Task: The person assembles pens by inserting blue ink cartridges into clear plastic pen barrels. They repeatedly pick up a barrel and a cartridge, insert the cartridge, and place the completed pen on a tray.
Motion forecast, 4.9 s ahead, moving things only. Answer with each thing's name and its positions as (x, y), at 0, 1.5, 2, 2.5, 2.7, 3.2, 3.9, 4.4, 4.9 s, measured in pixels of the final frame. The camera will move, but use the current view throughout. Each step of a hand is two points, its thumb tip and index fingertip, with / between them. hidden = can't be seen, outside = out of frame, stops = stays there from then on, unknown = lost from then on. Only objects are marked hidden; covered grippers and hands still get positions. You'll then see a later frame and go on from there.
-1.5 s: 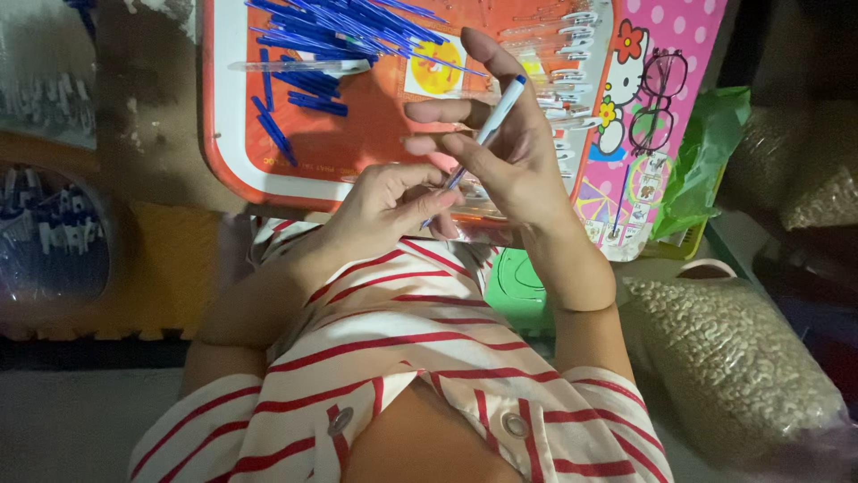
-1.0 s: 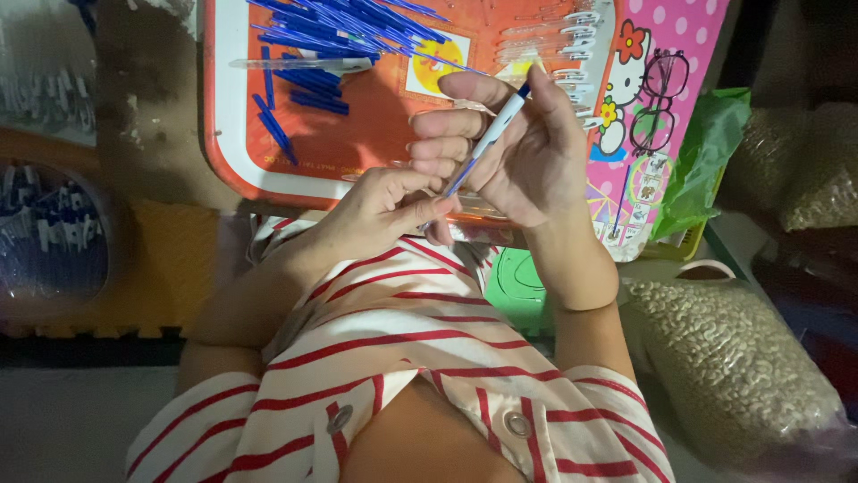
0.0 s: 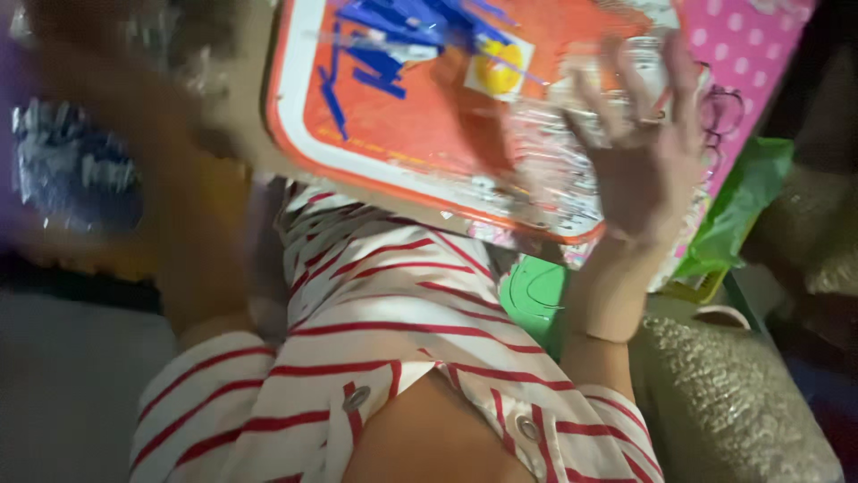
thin blue ink cartridge: hidden (511, 54) (511, 119) (677, 185) (699, 197) (659, 189) (581, 144) (673, 159) (667, 153)
small metal spring: hidden hidden hidden hidden hidden (569, 166) (562, 143) (632, 148) (628, 143)
left hand: (126, 35)/(119, 27) (494, 40)/(500, 40) unknown
right hand: (638, 135)/(665, 44) (531, 72)/(535, 68) (538, 118)/(528, 93) (665, 187)/(669, 174) (690, 198)/(689, 183) (649, 192)/(646, 177) (587, 153)/(575, 141) (687, 170)/(687, 159) (682, 162)/(677, 151)

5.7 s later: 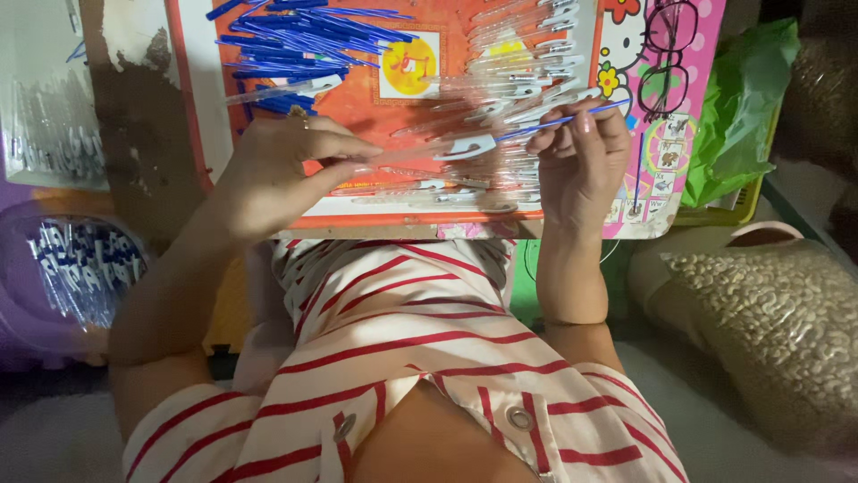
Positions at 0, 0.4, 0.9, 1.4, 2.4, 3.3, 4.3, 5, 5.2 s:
thin blue ink cartridge: (560, 121) (538, 98) (428, 145) hidden hidden hidden hidden hidden hidden
clear pen barrel with white clip: (429, 152) (457, 146) (434, 132) (395, 255) (266, 168) (370, 109) (391, 110) (450, 165) (455, 168)
blue pen plunger: hidden hidden hidden hidden hidden (443, 108) (530, 94) (573, 82) (573, 86)
left hand: (364, 165)/(376, 153) (394, 192)/(409, 179) (411, 185)/(431, 173) (397, 240)/(404, 221) (281, 170)/(288, 156) (410, 138)/(412, 138) (424, 151)/(437, 147) (449, 190)/(472, 211) (454, 193)/(467, 220)
right hand: (578, 116)/(571, 113) (538, 93)/(537, 95) (450, 106)/(467, 53) (406, 276)/(394, 270) (354, 22)/(331, 3) (447, 122)/(446, 89) (563, 84)/(573, 76) (612, 46)/(626, 29) (591, 57)/(611, 41)

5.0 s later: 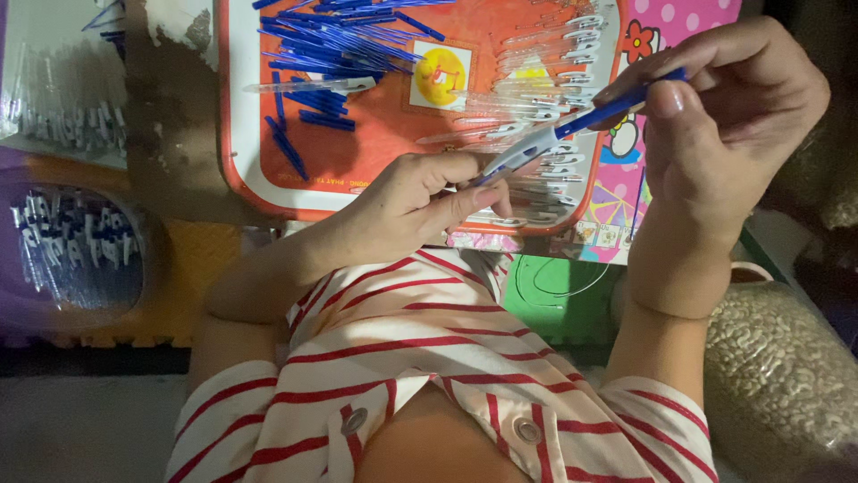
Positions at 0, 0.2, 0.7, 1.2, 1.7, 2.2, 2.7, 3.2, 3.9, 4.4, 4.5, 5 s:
clear pen barrel with white clip: (493, 169) (498, 172) (512, 176) (523, 198) (527, 205) (531, 199) (533, 188) (531, 183) (531, 150) (528, 151) (528, 147) (545, 90)
blue pen plunger: (619, 105) (622, 108) (624, 118) (639, 164) (660, 192) (655, 164) (638, 134) (624, 130) (617, 85) (625, 46) (627, 39) (634, 5)
left hand: (493, 191)/(507, 215) (496, 195)/(501, 223) (500, 202)/(514, 216) (518, 211)/(557, 204) (520, 219)/(554, 209) (523, 217)/(559, 216) (520, 209)/(559, 213) (519, 209)/(557, 211) (530, 181)/(562, 171) (522, 187)/(548, 191) (524, 181)/(558, 177) (498, 174)/(497, 152)
right hand: (664, 76)/(671, 64) (647, 83)/(659, 72) (636, 103)/(656, 85) (645, 140)/(622, 140) (690, 186)/(624, 163) (659, 147)/(625, 137) (644, 128)/(619, 116) (617, 136)/(621, 96) (635, 44)/(553, 97) (585, 79)/(539, 85) (593, 67)/(540, 90) (539, 84)/(529, 34)

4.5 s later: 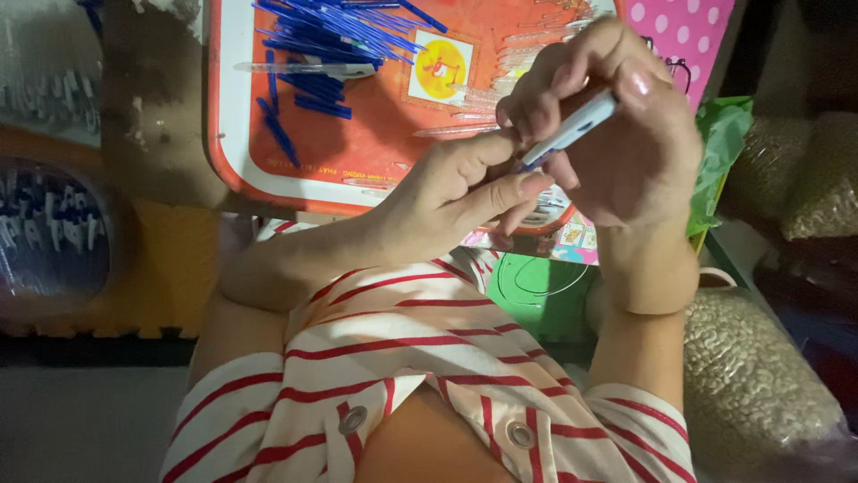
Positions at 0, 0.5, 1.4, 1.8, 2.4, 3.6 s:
clear pen barrel with white clip: (547, 148) (559, 92) (528, 121) (529, 117) (527, 131) hidden
blue pen plunger: (651, 46) (656, 14) (593, 56) (602, 44) (592, 70) hidden
left hand: (540, 182)/(569, 180) (506, 173)/(504, 152) (481, 177)/(478, 189) (479, 179)/(474, 197) (479, 190)/(469, 208) (56, 112)/(54, 107)
right hand: (625, 72)/(565, 92) (556, 86)/(548, 34) (605, 49)/(521, 86) (510, 104)/(510, 50) (598, 55)/(514, 65) (640, 104)/(650, 28)

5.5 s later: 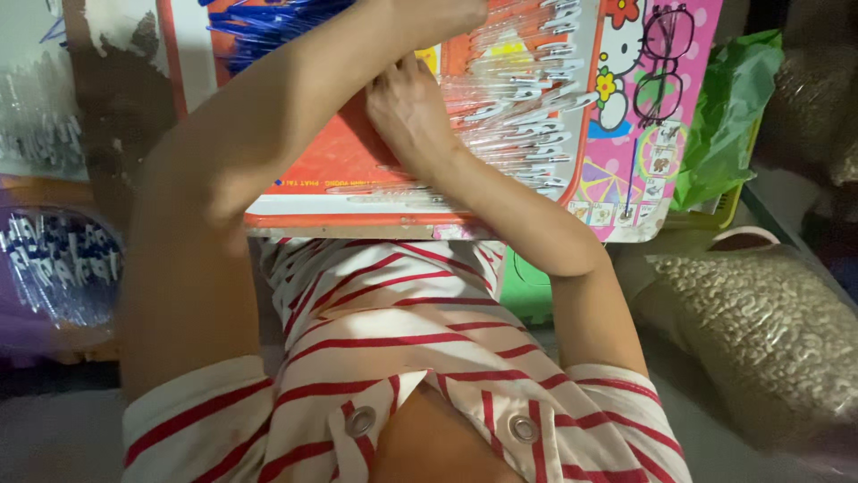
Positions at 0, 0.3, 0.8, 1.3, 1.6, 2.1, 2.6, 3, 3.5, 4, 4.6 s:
thin blue ink cartridge: hidden (355, 107) (618, 160) (523, 177) (520, 177) (501, 203) (470, 196) (517, 189) (530, 171) (512, 180) (473, 139)
clear pen barrel with white clip: (277, 82) (277, 82) (277, 82) (277, 82) (277, 82) (277, 82) (277, 82) (311, 81) (342, 153) (399, 184) (384, 160)
small metal spring: hidden hidden hidden (441, 166) (438, 169) (460, 203) (472, 196) (479, 192) (485, 188) (444, 187) hidden
right hand: (387, 81)/(372, 62) (402, 110)/(385, 81) (566, 169)/(552, 161) (545, 187)/(527, 160) (540, 186)/(523, 162) (534, 205)/(536, 198) (488, 195)/(479, 191) (536, 181)/(529, 175) (553, 163)/(551, 151) (531, 179)/(537, 169) (477, 140)/(478, 130)

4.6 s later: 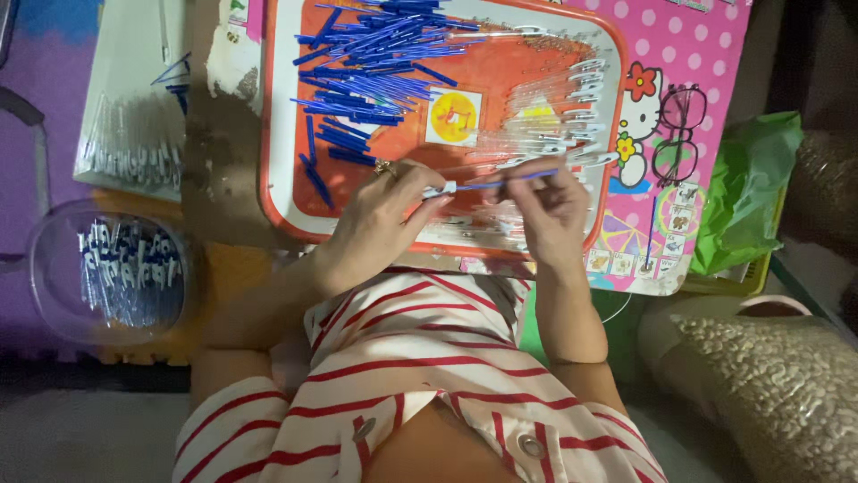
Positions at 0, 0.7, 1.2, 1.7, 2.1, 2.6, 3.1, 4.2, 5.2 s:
clear pen barrel with white clip: (429, 193) (426, 210) (383, 242) (367, 229) (367, 219) (420, 222) (443, 244) (454, 229) (478, 187)
blue pen plunger: (434, 74) (434, 74) (434, 74) (434, 76) (436, 88) (459, 216) (484, 214) (516, 200) (518, 146)
left hand: (445, 199)/(447, 184) (431, 214)/(443, 200) (376, 237)/(374, 215) (374, 236)/(354, 199) (385, 231)/(378, 196) (435, 232)/(448, 208) (464, 261)/(472, 226) (496, 243)/(510, 205) (492, 205)/(519, 183)
right hand: (510, 182)/(512, 174) (435, 237)/(458, 188) (579, 93)/(571, 86) (456, 82)/(440, 63) (470, 97)/(469, 93) (500, 224)/(493, 209) (538, 219)/(525, 208) (561, 205)/(552, 196) (582, 172)/(582, 129)

